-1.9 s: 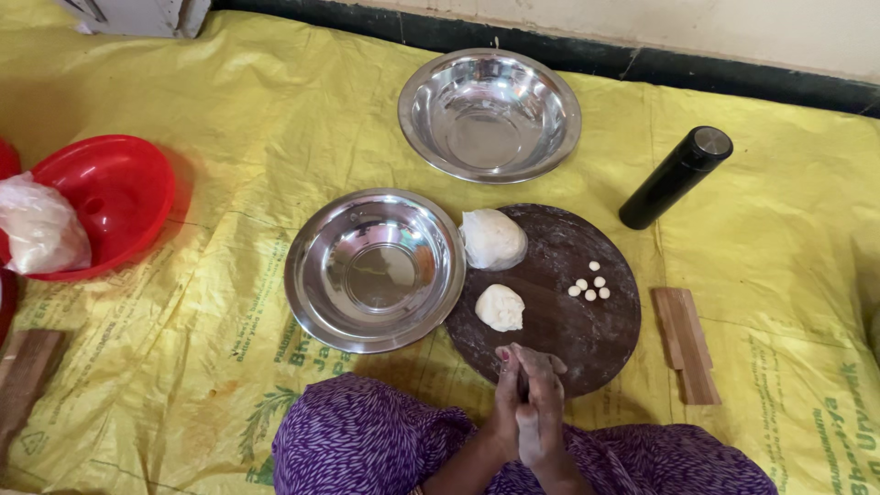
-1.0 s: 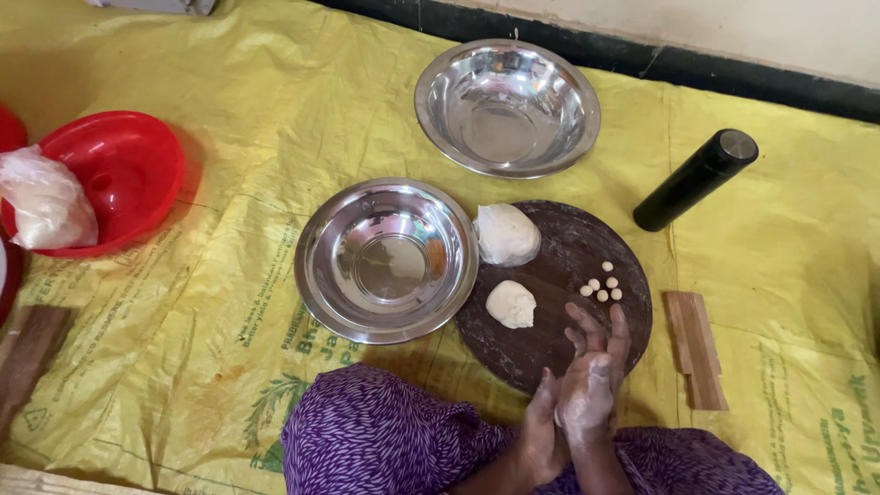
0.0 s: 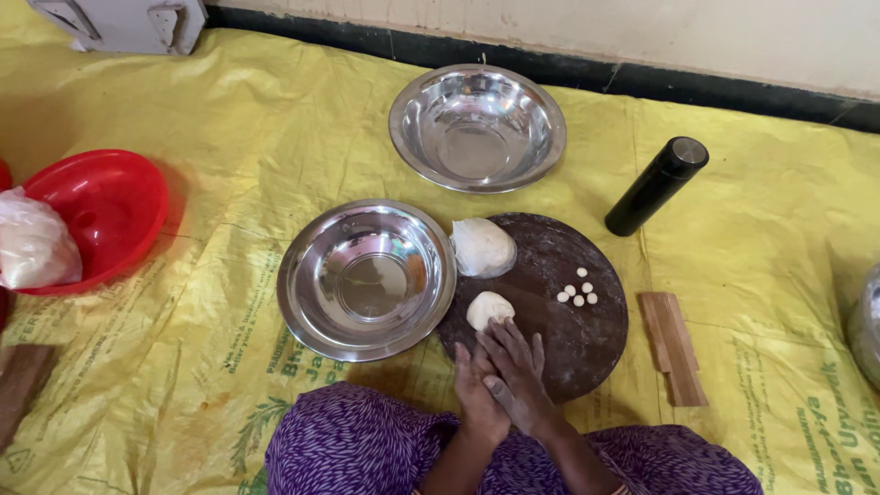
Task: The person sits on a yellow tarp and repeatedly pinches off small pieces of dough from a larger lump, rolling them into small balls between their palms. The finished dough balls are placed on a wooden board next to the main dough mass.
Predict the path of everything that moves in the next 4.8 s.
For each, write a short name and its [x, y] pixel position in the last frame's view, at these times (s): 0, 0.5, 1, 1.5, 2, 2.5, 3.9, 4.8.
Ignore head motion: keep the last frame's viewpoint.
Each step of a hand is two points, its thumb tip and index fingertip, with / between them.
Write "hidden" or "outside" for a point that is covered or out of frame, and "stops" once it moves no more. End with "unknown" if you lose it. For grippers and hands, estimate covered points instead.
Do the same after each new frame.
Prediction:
small round dough ball: hidden hidden hidden hidden hidden [502, 361] hidden [571, 315]
left hand: [457, 348]/[500, 324] [483, 356]/[514, 346] [467, 339]/[485, 312] [472, 339]/[518, 323] [435, 329]/[452, 302] [470, 329]/[475, 313] [469, 332]/[477, 326] [479, 333]/[497, 329]
right hand: [486, 377]/[483, 332] [503, 370]/[496, 322] [490, 385]/[474, 329] [511, 359]/[510, 310] [497, 366]/[485, 365] [514, 360]/[503, 350] [572, 323]/[574, 308] [504, 331]/[506, 320]

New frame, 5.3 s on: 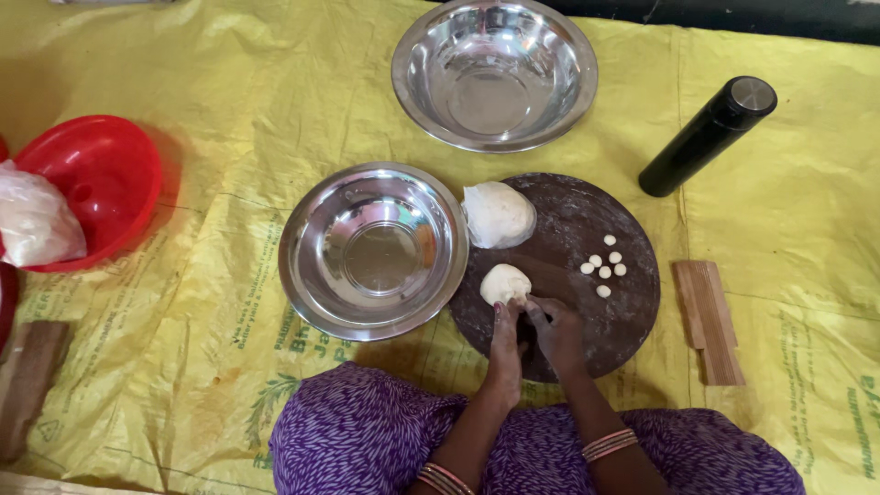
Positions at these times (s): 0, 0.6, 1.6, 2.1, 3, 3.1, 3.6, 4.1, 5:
small piece of dough: hidden hidden [554, 322] [515, 312] [563, 318] [570, 320] [557, 316] [561, 321] [564, 323]
left hand: [494, 308]/[514, 298] [494, 306]/[515, 295] [552, 328]/[559, 314] [506, 305]/[514, 305] [522, 319]/[526, 305] [524, 317]/[526, 306] [530, 323]/[534, 310] [545, 328]/[545, 312] [559, 332]/[569, 307]
right hand: [529, 307]/[530, 298] [525, 325]/[527, 321] [568, 325]/[563, 316] [547, 329]/[543, 320] [560, 319]/[556, 307] [568, 317]/[563, 309] [570, 317]/[561, 304] [566, 320]/[557, 311] [568, 325]/[558, 315]

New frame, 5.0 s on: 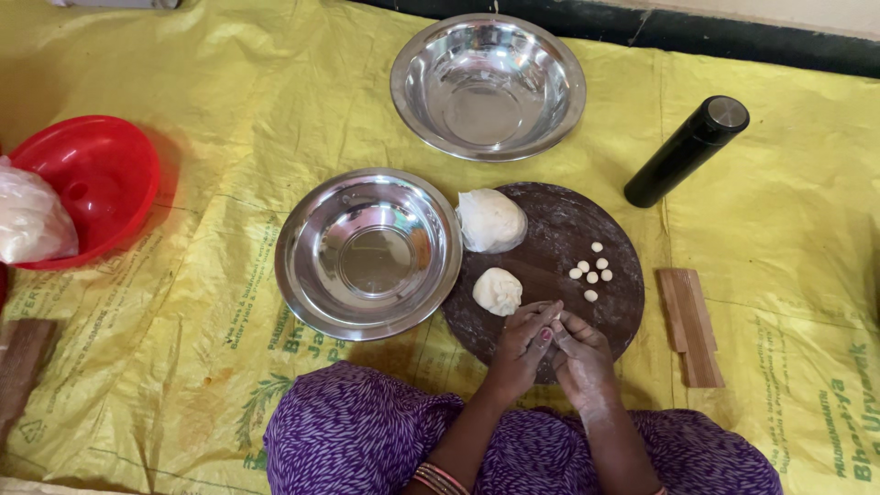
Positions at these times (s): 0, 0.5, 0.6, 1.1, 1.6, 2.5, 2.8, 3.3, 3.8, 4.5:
left hand: [552, 329]/[561, 306] [522, 314]/[535, 301] [518, 311]/[532, 300] [516, 310]/[533, 299] [516, 310]/[532, 300] [512, 309]/[529, 302] [510, 309]/[529, 303] [500, 308]/[521, 306] stops
right hand: [559, 324]/[550, 315] [567, 319]/[555, 307] [574, 315]/[554, 306] [580, 314]/[572, 309] [581, 316]/[568, 311] [574, 317]/[565, 311] [575, 317]/[562, 313] [562, 318]/[548, 316] [564, 316]/[548, 316] [589, 308]/[564, 304]

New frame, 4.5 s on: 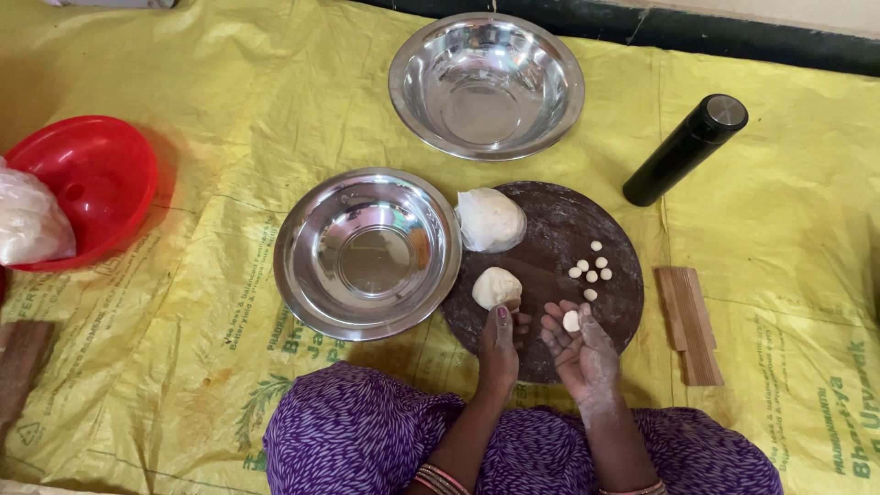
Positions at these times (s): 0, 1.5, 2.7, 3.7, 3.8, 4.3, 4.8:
small piece of dough: [571, 322] [546, 321] hidden hidden hidden [544, 378] hidden
left hand: [500, 306]/[519, 303] [498, 307]/[517, 302] [488, 332]/[534, 314] [490, 340]/[540, 354] [503, 340]/[537, 340] [495, 327]/[556, 322] [486, 350]/[530, 336]
right hand: [588, 309]/[563, 305] [560, 318]/[548, 311] [474, 383]/[471, 328] [531, 413]/[492, 338] [571, 411]/[503, 335] [570, 345]/[540, 299] [554, 418]/[503, 333]

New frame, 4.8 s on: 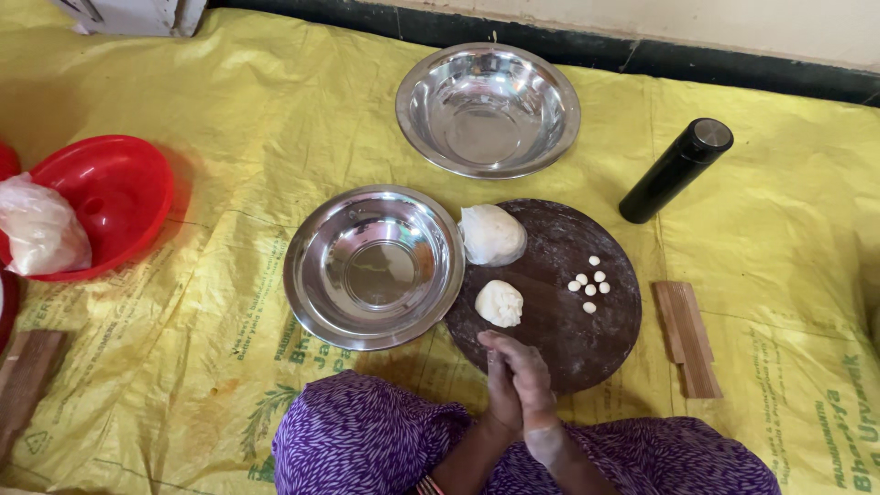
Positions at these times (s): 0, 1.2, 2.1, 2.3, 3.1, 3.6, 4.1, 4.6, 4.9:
left hand: [482, 358]/[524, 344] [490, 342]/[536, 339] [486, 354]/[508, 327] [498, 348]/[537, 332] [497, 351]/[519, 335] [542, 354]/[539, 333] [468, 337]/[530, 319] [485, 334]/[546, 329] [500, 335]/[542, 330]
right hand: [548, 416]/[497, 338] [603, 363]/[533, 314] [548, 397]/[512, 311] [597, 362]/[542, 300] [509, 417]/[492, 337] [593, 328]/[542, 315] [510, 383]/[506, 313] [544, 381]/[521, 312] [515, 357]/[526, 290]

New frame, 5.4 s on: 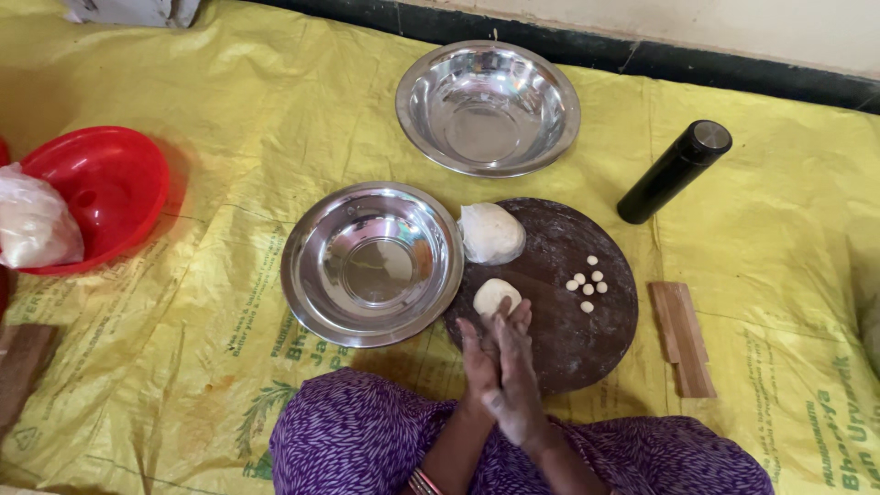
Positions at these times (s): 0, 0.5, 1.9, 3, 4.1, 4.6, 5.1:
left hand: [466, 362]/[474, 311] [514, 340]/[545, 327] [513, 330]/[547, 336] [511, 343]/[546, 338] [444, 322]/[497, 293] [471, 327]/[530, 316] [479, 335]/[535, 337]
right hand: [491, 390]/[496, 318] [503, 366]/[492, 329] [547, 363]/[518, 327] [534, 350]/[521, 319] [502, 384]/[491, 335] [519, 362]/[513, 322] [523, 354]/[517, 321]

